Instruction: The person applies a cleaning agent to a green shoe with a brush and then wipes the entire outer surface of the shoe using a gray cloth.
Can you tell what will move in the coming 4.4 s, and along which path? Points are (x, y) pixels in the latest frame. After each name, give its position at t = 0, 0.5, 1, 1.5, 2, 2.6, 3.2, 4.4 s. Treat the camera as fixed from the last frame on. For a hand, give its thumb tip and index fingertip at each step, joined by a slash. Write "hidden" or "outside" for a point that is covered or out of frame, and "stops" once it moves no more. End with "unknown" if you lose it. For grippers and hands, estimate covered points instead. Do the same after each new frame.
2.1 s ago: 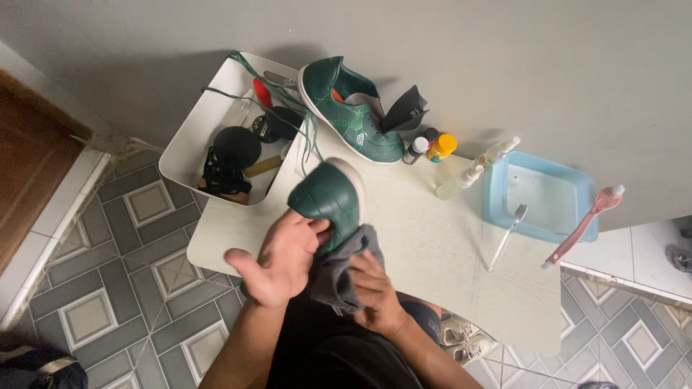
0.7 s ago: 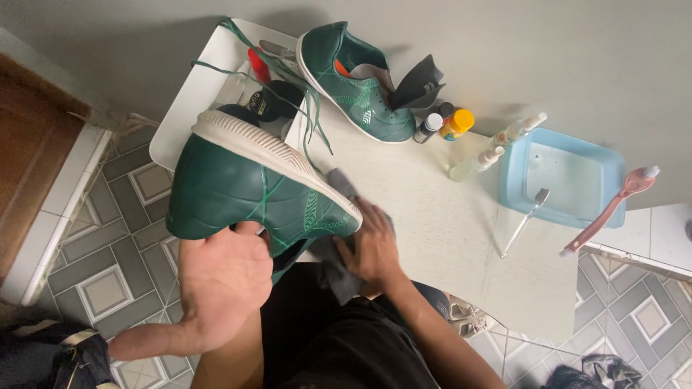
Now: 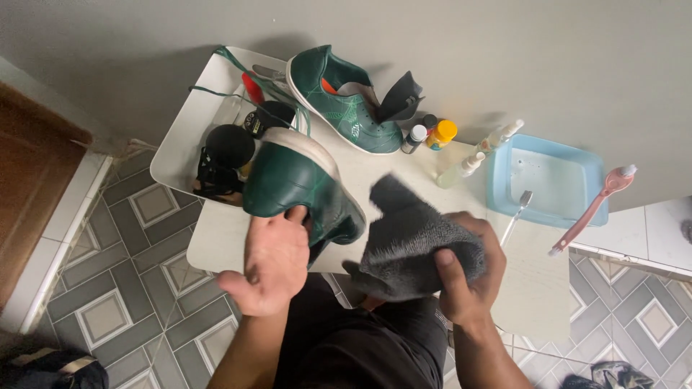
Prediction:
green sneaker with white sole: (303, 192) (314, 194) (335, 191) (355, 188) (342, 194) (337, 179) (342, 193) (349, 193)
gray cloth: (413, 244) (364, 234) (433, 241) (341, 229) (397, 283) (367, 216) (378, 263) (372, 259)
left hand: (223, 279)/(278, 187) (211, 282)/(293, 183) (265, 247)/(332, 175) (275, 238)/(334, 204) (252, 240)/(346, 180) (258, 205)/(339, 160) (263, 185)/(324, 152) (283, 185)/(331, 146)
right hand: (440, 250)/(441, 229) (366, 241)/(370, 217) (455, 237)/(463, 215) (346, 281)/(315, 255) (437, 266)/(416, 245) (352, 253)/(346, 230) (378, 293)/(370, 285) (370, 277)/(377, 257)

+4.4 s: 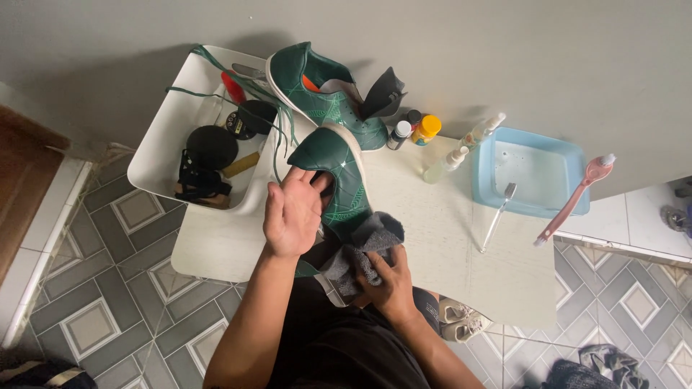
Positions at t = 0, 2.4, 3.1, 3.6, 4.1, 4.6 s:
green sneaker with white sole: (336, 189) (324, 269) (252, 241) (282, 200) (331, 210) (280, 245)
gray cloth: (363, 255) (403, 254) (383, 232) (406, 229) (429, 239) (413, 232)
left hand: (269, 183)/(316, 142) (292, 262)/(308, 272) (195, 260)/(217, 222) (257, 243)/(272, 185) (334, 248)/(343, 225) (277, 235)/(280, 206)

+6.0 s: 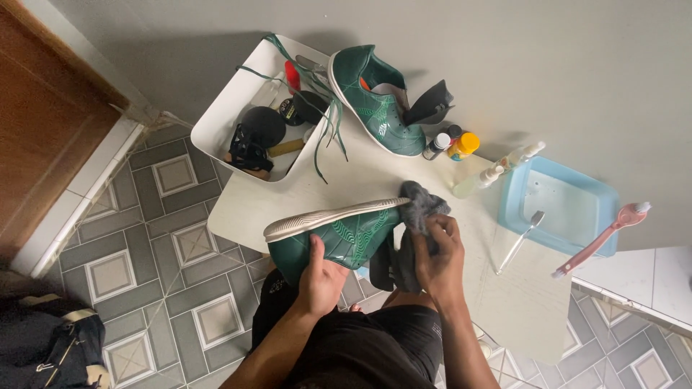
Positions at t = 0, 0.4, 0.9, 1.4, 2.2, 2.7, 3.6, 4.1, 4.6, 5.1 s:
green sneaker with white sole: (335, 236) (330, 236) (361, 223) (359, 236) (338, 224) (367, 238) (355, 245) (329, 263) (327, 267) (346, 259)
gray cloth: (411, 236) (392, 216) (408, 237) (449, 221) (499, 274) (410, 220) (419, 242) (388, 219) (391, 257) (435, 235)
left hand: (317, 241)/(335, 221) (316, 233)/(368, 222) (303, 234)/(347, 219) (336, 249)/(359, 237) (340, 225)/(325, 246) (387, 296)/(410, 264) (347, 274)/(381, 247) (368, 313)/(378, 279) (365, 355)/(353, 297) (319, 327)/(369, 261)
right hand: (413, 232)/(412, 227) (380, 235)/(378, 224) (429, 217)/(425, 211) (423, 239)/(421, 228) (549, 267)/(548, 245) (380, 276)/(385, 248) (440, 219)/(435, 210) (360, 285)/(371, 231) (384, 204)/(384, 209) (453, 207)/(442, 213)

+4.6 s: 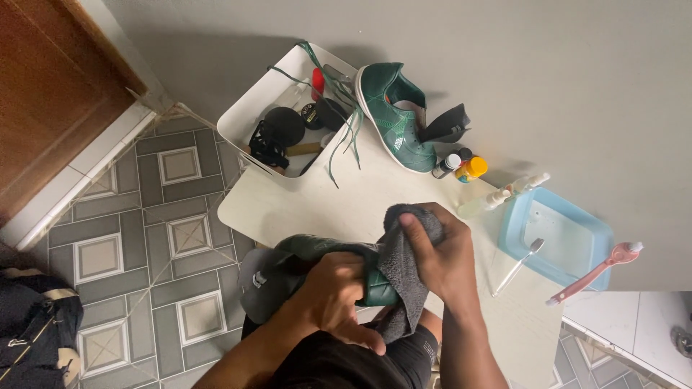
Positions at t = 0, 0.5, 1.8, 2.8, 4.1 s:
green sneaker with white sole: (346, 266) (369, 259) (349, 234) (352, 246) (356, 241)
gray cloth: (405, 265) (441, 247) (431, 262) stops
left hand: (380, 353)/(365, 299) (344, 318)/(386, 265) (301, 215)/(311, 202) (327, 239)/(349, 233) (351, 274)/(360, 270)
right hand: (405, 213)/(402, 219) (464, 225)/(451, 231) (432, 244)/(444, 239) (432, 247)/(445, 241) (435, 249)/(447, 243)

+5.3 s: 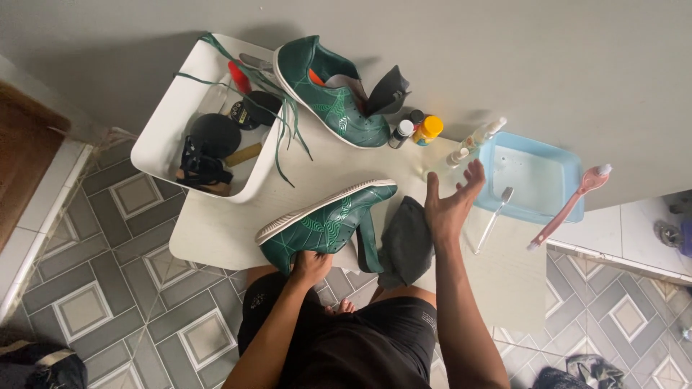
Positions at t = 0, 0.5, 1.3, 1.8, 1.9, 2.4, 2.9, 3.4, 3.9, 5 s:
clear spray bottle with pale green liquid: (446, 163) (388, 212) (317, 234) (303, 233) (322, 219) (375, 197) (332, 221) (394, 172) (392, 179) (342, 195)
right hand: (430, 175)/(475, 161) (381, 221)/(391, 175) (318, 251)/(305, 218) (309, 251)/(298, 214) (330, 238)/(326, 190) (389, 201)/(401, 163) (352, 225)/(347, 188) (407, 157)/(419, 146) (405, 169)/(427, 150) (462, 241)/(483, 220)

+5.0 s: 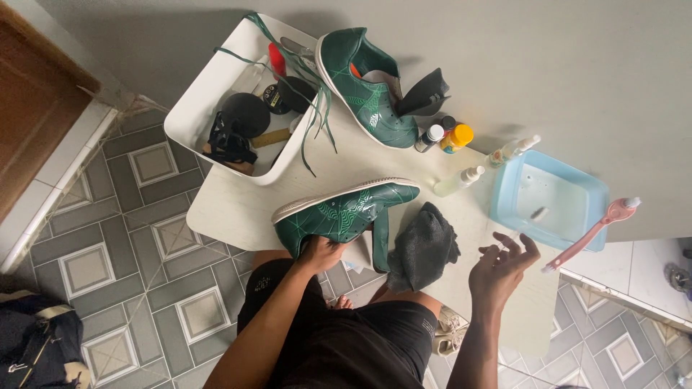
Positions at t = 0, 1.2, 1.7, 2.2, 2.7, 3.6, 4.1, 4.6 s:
green sneaker with white sole: (342, 213) (344, 205) (356, 200) (370, 196) (372, 189) (365, 186) stops
white toothbrush: (521, 229) (392, 224) (406, 213) (377, 220) (390, 227) (423, 220) (411, 221) (425, 208)
left hand: (349, 233)/(355, 231) (356, 226)/(368, 221) (370, 225)/(372, 217) (381, 220)/(382, 219) (376, 221)/(378, 216) (374, 215)/(374, 212) (374, 213)/(376, 205) (378, 215)/(378, 204)
right hand: (495, 253)/(520, 234) (403, 232)/(398, 226) (402, 218)/(398, 215) (392, 222)/(383, 218) (409, 220)/(402, 217) (425, 226)/(421, 221) (421, 221)/(418, 215) (429, 210)/(425, 205)

